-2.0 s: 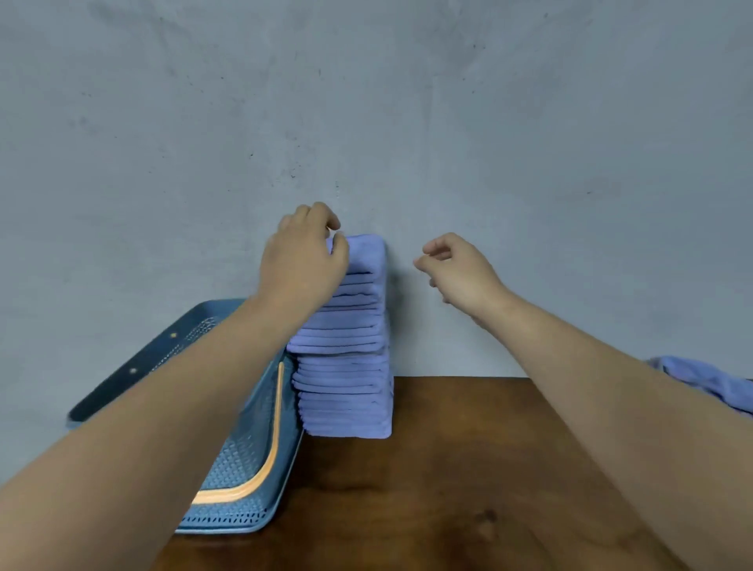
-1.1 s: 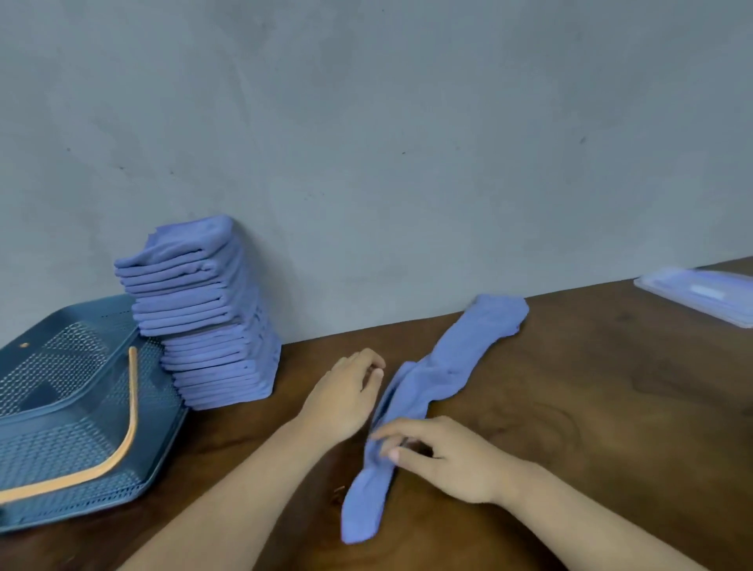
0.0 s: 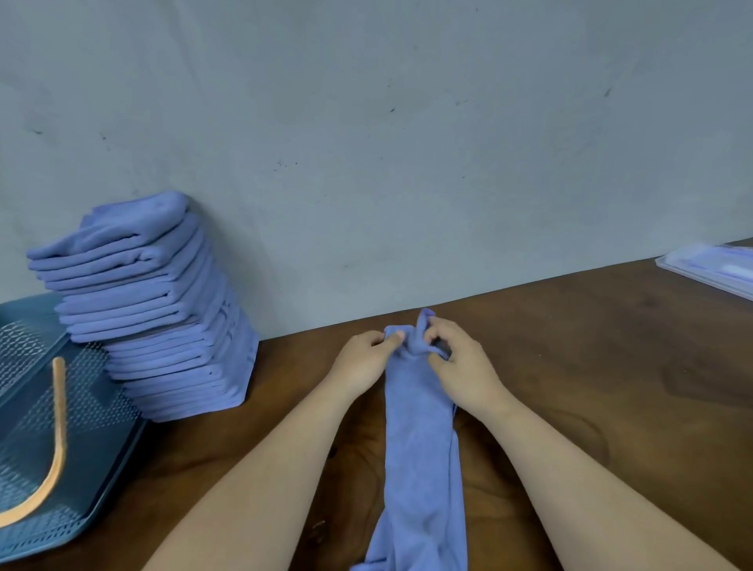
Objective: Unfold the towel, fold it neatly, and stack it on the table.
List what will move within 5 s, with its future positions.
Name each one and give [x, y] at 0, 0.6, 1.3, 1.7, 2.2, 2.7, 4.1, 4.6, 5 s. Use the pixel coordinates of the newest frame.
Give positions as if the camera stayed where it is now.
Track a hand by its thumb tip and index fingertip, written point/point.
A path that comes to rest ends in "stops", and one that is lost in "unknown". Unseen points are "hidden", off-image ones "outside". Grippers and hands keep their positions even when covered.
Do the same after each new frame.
blue towel: [420, 453] [423, 436] [424, 443] [423, 430] [416, 438] [381, 426] [384, 410] [382, 410] [380, 421]
left hand: [399, 331]/[392, 353] [388, 344]/[382, 345] [400, 344]/[405, 349] [338, 329]/[337, 339] [415, 405]/[421, 398] [293, 415]/[302, 406] [296, 464]/[289, 461] [331, 542]/[350, 476] [276, 531]/[265, 553]
right hand: [436, 358]/[426, 357] [412, 367]/[401, 340] [419, 353]/[407, 345] [463, 321]/[455, 326] [445, 354]/[433, 331] [449, 324]/[444, 302] [458, 401]/[447, 400] [392, 457]/[389, 447] [463, 441]/[457, 444]

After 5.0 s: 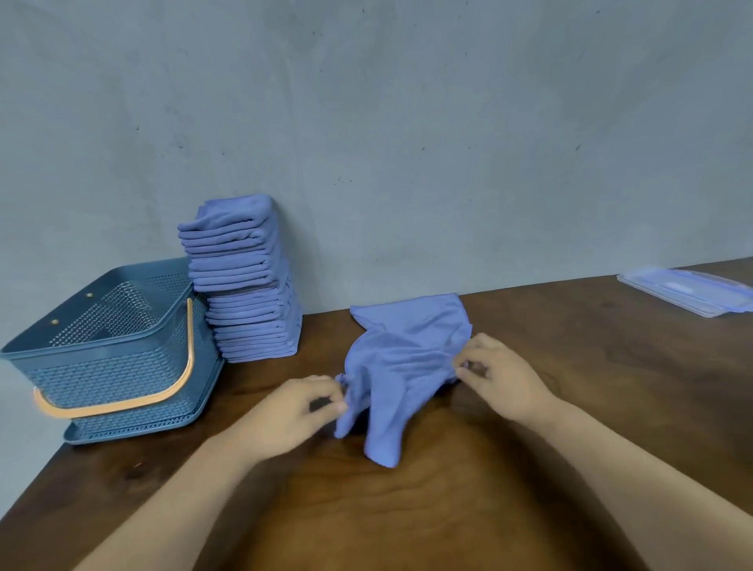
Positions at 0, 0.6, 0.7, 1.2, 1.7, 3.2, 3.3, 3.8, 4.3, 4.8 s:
blue towel: [402, 365] [426, 406] [429, 414] [428, 414] [427, 412] [418, 426] [420, 438] [417, 444] [415, 428] [412, 432]
left hand: [344, 404]/[338, 416] [346, 455]/[329, 479] [354, 448]/[339, 480] [334, 435]/[320, 473] [320, 411]/[307, 448] [403, 393]/[394, 360] [405, 405]/[394, 370] [337, 385]/[347, 376] [332, 364]/[332, 365] [334, 356]/[338, 348]
right hand: [461, 372]/[458, 372] [454, 497]/[456, 470] [424, 531]/[431, 470] [442, 500]/[463, 467] [504, 435]/[525, 447] [419, 380]/[419, 350] [421, 393]/[419, 359] [472, 372]/[455, 366] [466, 344]/[463, 346] [464, 367]/[454, 352]

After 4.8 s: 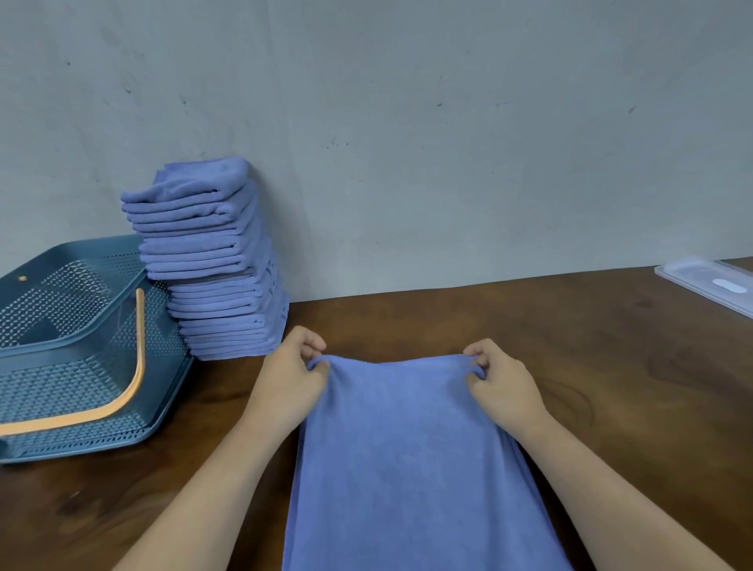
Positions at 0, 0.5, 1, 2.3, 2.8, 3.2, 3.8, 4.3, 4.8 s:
blue towel: [412, 459] [410, 461] [409, 460] [405, 461] [412, 464] [408, 459] [416, 459] [406, 471] [410, 481]
left hand: [321, 363]/[325, 354] [321, 374]/[324, 362] [317, 365]/[319, 354] [364, 464]/[369, 417] [394, 423]/[381, 385] [379, 393]/[374, 358] [397, 433]/[395, 398] [322, 504]/[308, 444] outside
right hand: [477, 378]/[466, 359] [471, 354]/[458, 346] [471, 349]/[460, 345] [437, 435]/[437, 390] [437, 442]/[442, 389] [392, 401]/[394, 365] [430, 410]/[431, 375] [476, 541]/[477, 462] outside

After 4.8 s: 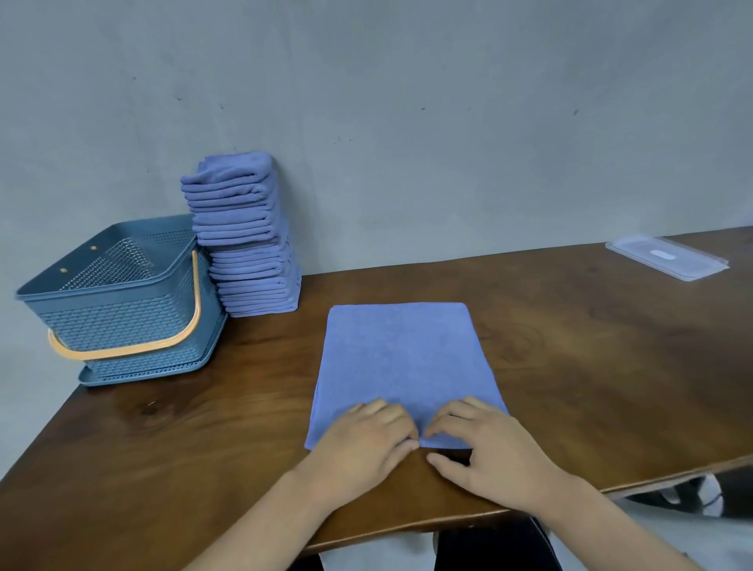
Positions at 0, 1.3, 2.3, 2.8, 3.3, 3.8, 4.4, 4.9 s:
blue towel: [405, 371] [410, 325] [404, 332] [410, 332] [413, 342] [413, 342] [417, 341] [411, 335]
left hand: [418, 439]/[411, 440] [349, 279]/[346, 298] [353, 308]/[346, 286] [399, 351]/[386, 312] [396, 355]/[376, 321] [442, 350]/[432, 314] [446, 350]/[435, 315] [350, 347]/[350, 324]
right hand: [430, 453]/[427, 439] [461, 285]/[473, 309] [450, 304]/[452, 279] [436, 347]/[439, 306] [446, 325]/[449, 303] [454, 316]/[461, 316] [457, 336]/[458, 302] [450, 300]/[443, 273]

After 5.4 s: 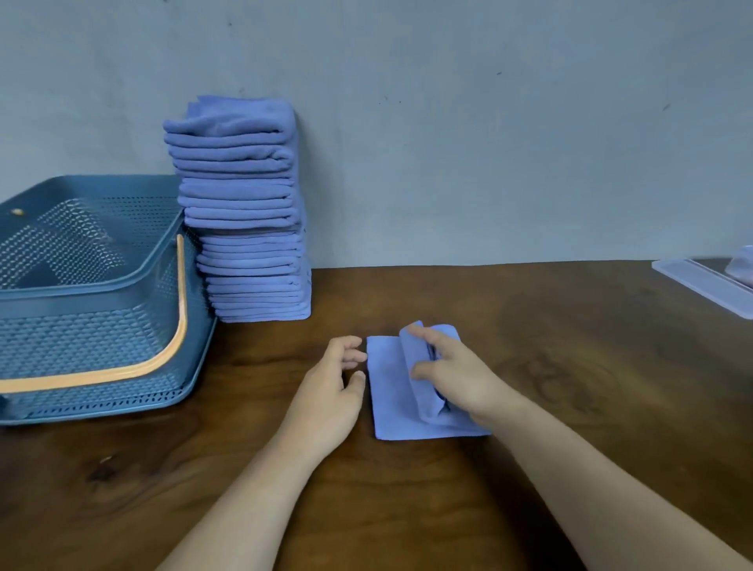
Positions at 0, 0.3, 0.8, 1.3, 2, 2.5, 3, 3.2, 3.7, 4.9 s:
blue towel: [418, 386] [417, 386] [412, 385] [412, 387] [421, 381] [380, 306] [223, 186] [207, 45] [238, 106] [239, 108]
left hand: [358, 370]/[362, 341] [364, 374]/[363, 341] [360, 375]/[369, 345] [355, 371]/[364, 341] [398, 386]/[364, 345] [318, 283]/[323, 270] [92, 54]/[121, 111] outside [201, 102]/[190, 109] [28, 203]/[28, 209]
right hand: [418, 369]/[409, 326] [408, 364]/[400, 320] [386, 385]/[378, 346] [371, 407]/[374, 343] [439, 351]/[445, 351] [399, 273]/[389, 246] [281, 118]/[277, 101] outside [286, 99]/[292, 103] [144, 177]/[136, 181]

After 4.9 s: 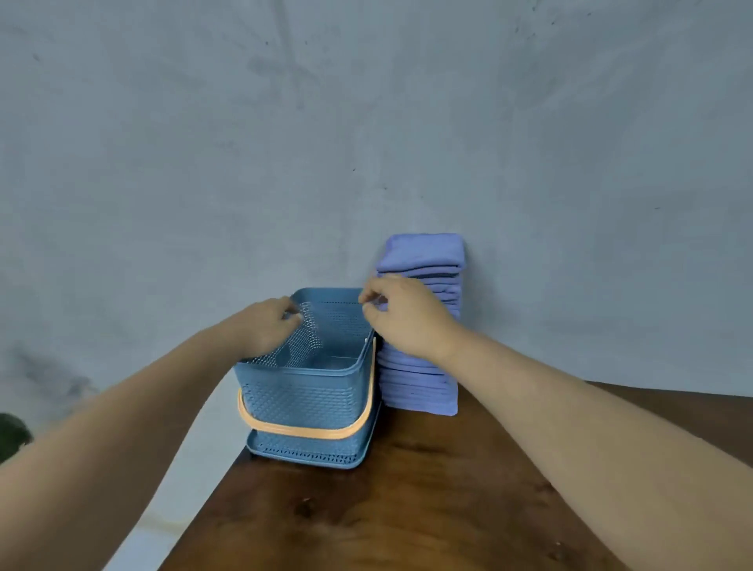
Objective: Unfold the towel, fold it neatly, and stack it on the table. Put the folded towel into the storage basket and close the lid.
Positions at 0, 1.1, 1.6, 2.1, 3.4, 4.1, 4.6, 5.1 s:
blue towel: [422, 252] [422, 252] [422, 252] [422, 252] [463, 197] [647, 324] [503, 543] [478, 566]
teal plastic basket with orange handles: [311, 374] [476, 526] [527, 567] [535, 525] stops
bundle of folded blue towels: [426, 283] [426, 283] [426, 283] [426, 283] [468, 204] [664, 357] [506, 554] outside
left hand: [300, 314]/[295, 316] [402, 404]/[406, 365] [413, 405]/[442, 415] [421, 231]/[422, 233] [431, 162]/[400, 178] [487, 253]/[496, 328] [419, 374]/[424, 364] [446, 427]/[454, 404]
right hand: [370, 306]/[363, 307] [576, 410]/[534, 410] [643, 427]/[578, 438] [473, 256]/[481, 284] [478, 191]/[468, 195] [663, 299]/[631, 322] [523, 526]/[524, 564] [491, 532]/outside

